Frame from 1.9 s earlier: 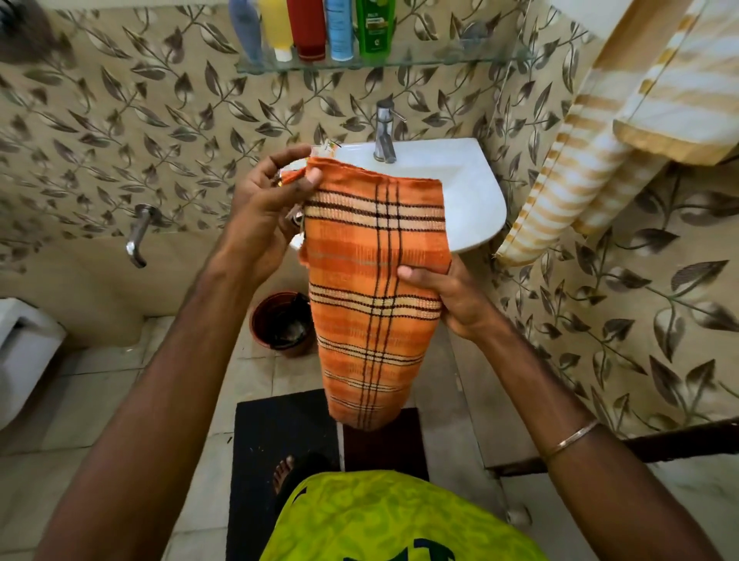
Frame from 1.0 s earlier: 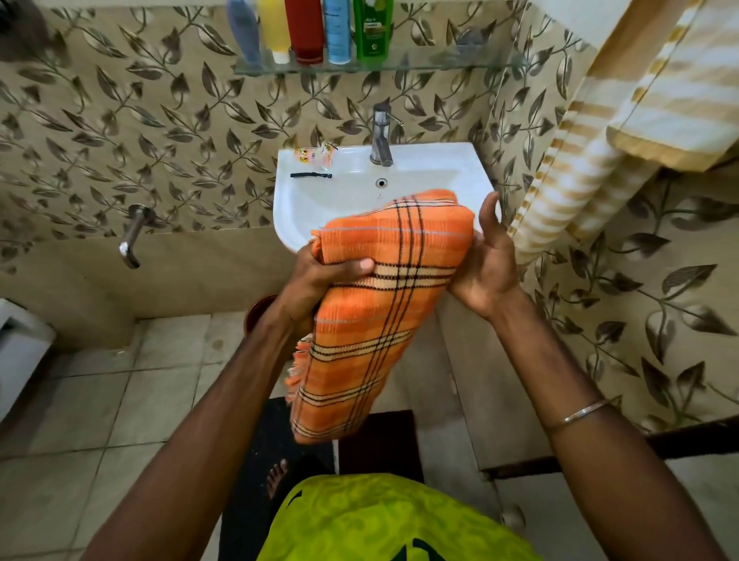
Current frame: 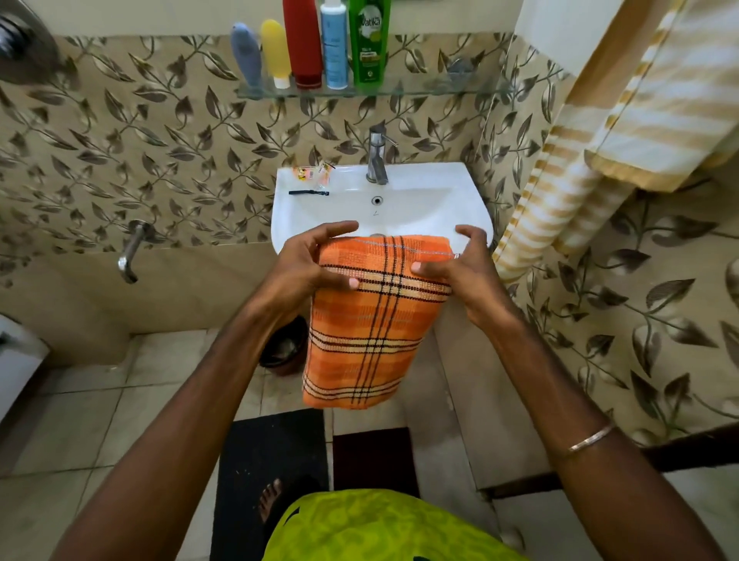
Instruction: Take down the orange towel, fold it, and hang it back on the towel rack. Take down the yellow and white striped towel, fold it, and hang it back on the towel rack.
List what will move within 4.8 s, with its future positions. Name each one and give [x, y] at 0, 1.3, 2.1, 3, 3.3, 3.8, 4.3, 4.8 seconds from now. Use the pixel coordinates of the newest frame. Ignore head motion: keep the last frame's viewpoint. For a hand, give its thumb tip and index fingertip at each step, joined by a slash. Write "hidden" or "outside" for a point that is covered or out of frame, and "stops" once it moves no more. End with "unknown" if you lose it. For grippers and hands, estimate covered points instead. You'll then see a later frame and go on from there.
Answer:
orange plaid towel: [372, 318] [471, 14] outside outside outside outside outside outside
yellow and white striped towel: [612, 145] [612, 145] [612, 145] [612, 145] [612, 145] [612, 145] outside outside
left hand: [357, 290]/[355, 229] outside outside outside outside outside outside outside
right hand: [411, 269]/[444, 233] outside outside outside outside outside outside unknown

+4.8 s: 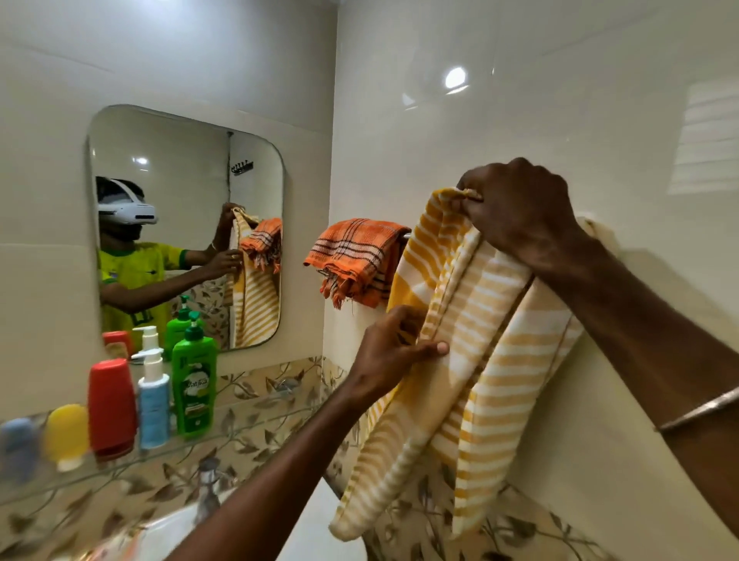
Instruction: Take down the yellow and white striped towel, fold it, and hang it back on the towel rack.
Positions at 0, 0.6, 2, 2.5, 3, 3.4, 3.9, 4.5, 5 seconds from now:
yellow and white striped towel: [473, 353] [464, 412] outside outside outside outside outside outside outside
left hand: [447, 344]/[430, 318] [383, 413]/[401, 401] outside outside outside outside outside outside outside
right hand: [451, 195]/[459, 184] [450, 242]/[454, 237] outside outside outside outside outside outside outside

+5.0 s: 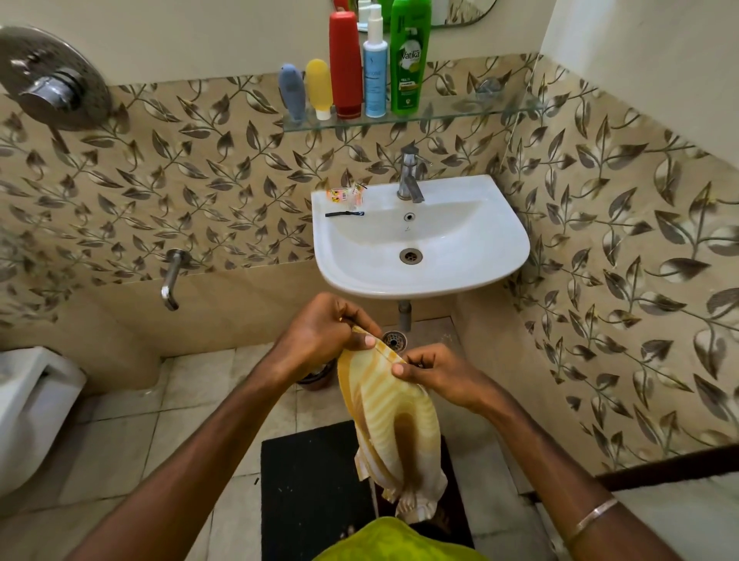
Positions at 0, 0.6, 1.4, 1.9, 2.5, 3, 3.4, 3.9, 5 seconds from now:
yellow and white striped towel: [395, 426] [399, 433] [393, 429] [401, 445] [394, 434] [397, 445] [394, 441] [385, 447] [383, 443]
left hand: [372, 337]/[380, 334] [391, 362]/[392, 331] [357, 342]/[354, 325] [392, 364]/[396, 361] [363, 353]/[361, 334] [395, 376]/[400, 363] [380, 367]/[383, 364] [378, 378]/[384, 347] [375, 375]/[379, 347]
right hand: [389, 366]/[397, 383] [391, 359]/[398, 374] [406, 374]/[407, 389] [393, 371]/[404, 384] [406, 378]/[406, 389] [396, 370]/[396, 380] [403, 386]/[402, 395] [399, 386]/[401, 397] [397, 388]/[398, 397]

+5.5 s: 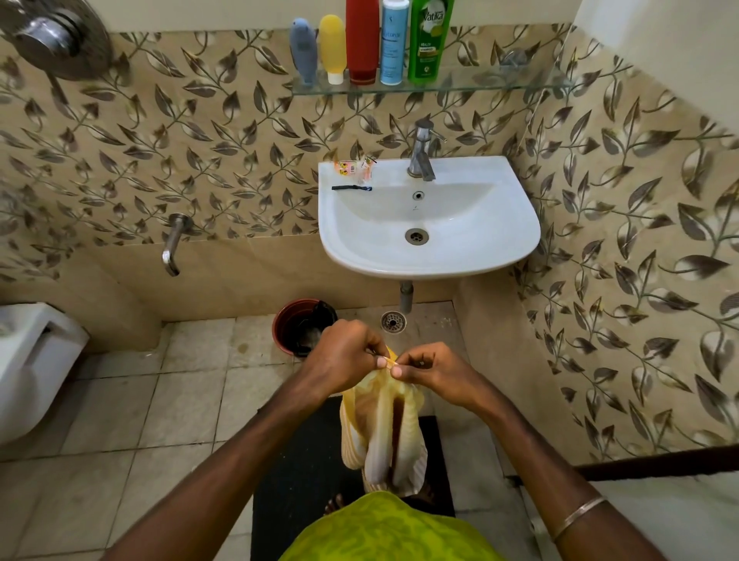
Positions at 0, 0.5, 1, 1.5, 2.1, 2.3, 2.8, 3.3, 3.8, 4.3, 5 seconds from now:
left hand: [385, 360]/[386, 356] [363, 346]/[365, 332] [388, 365]/[389, 361] [369, 353]/[370, 348] [386, 361]/[394, 333] [370, 345]/[370, 319] [395, 364]/[396, 361] [364, 344]/[364, 342] [389, 358]/[400, 335] [375, 347]/[378, 344] [389, 358]/[403, 335]
right hand: [391, 368]/[390, 374] [401, 372]/[400, 377] [390, 367]/[389, 372] [403, 377]/[402, 382] [396, 364]/[398, 374] [417, 347]/[422, 361] [395, 363]/[398, 369] [409, 375]/[407, 381] [391, 361]/[392, 369] [404, 370]/[401, 378] [391, 357]/[392, 367]

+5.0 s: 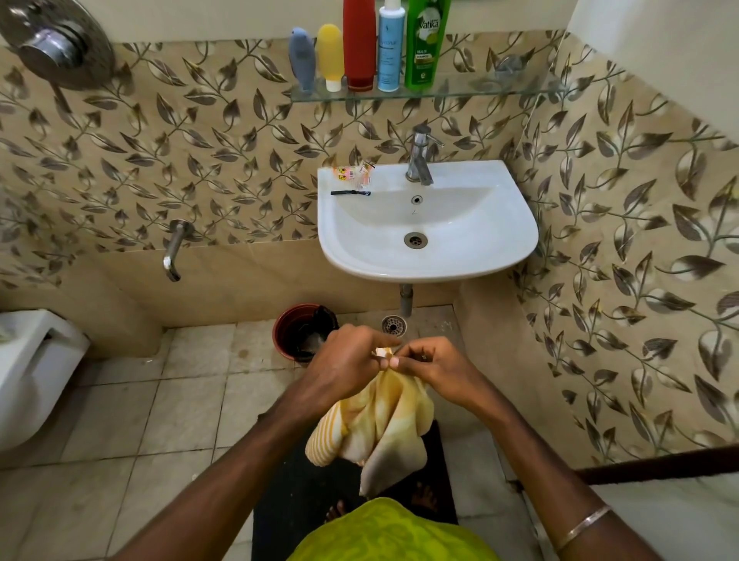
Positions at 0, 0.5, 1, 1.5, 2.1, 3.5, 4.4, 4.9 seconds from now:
left hand: [388, 360]/[401, 338] [373, 347]/[377, 344] [374, 353]/[381, 323] [382, 357]/[384, 354] [370, 351]/[373, 323] [398, 365]/[410, 350] [374, 350]/[377, 334] [393, 365]/[396, 360]
right hand: [390, 359]/[390, 369] [402, 374]/[400, 379] [399, 367]/[399, 378] [395, 367]/[392, 371] [402, 368]/[401, 375] [396, 363]/[395, 368] [410, 369]/[407, 372] [399, 370]/[396, 367]

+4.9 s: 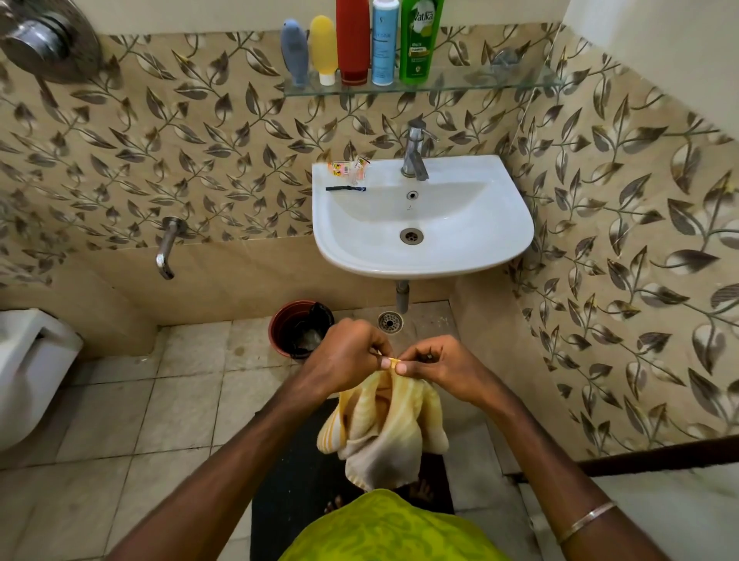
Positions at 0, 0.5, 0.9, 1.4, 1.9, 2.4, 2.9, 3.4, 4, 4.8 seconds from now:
yellow and white striped towel: [383, 426] [389, 425] [385, 429] [391, 429] [386, 427] [395, 438] [392, 430] [384, 431] [395, 431] [388, 429]
left hand: [389, 362]/[393, 357] [372, 353]/[375, 347] [398, 368]/[410, 345] [382, 356]/[385, 354] [378, 360]/[385, 339] [397, 375]/[399, 371] [374, 355]/[381, 354] [400, 374]/[405, 367] [379, 360]/[384, 356] [386, 367]/[392, 362]
right hand: [396, 367]/[393, 364] [411, 372]/[409, 373] [399, 369]/[399, 369] [405, 372]/[403, 372] [408, 370]/[406, 373] [403, 378]/[399, 376] [410, 380]/[408, 383] [398, 374]/[398, 375] [419, 378]/[418, 381] [409, 382]/[406, 379]

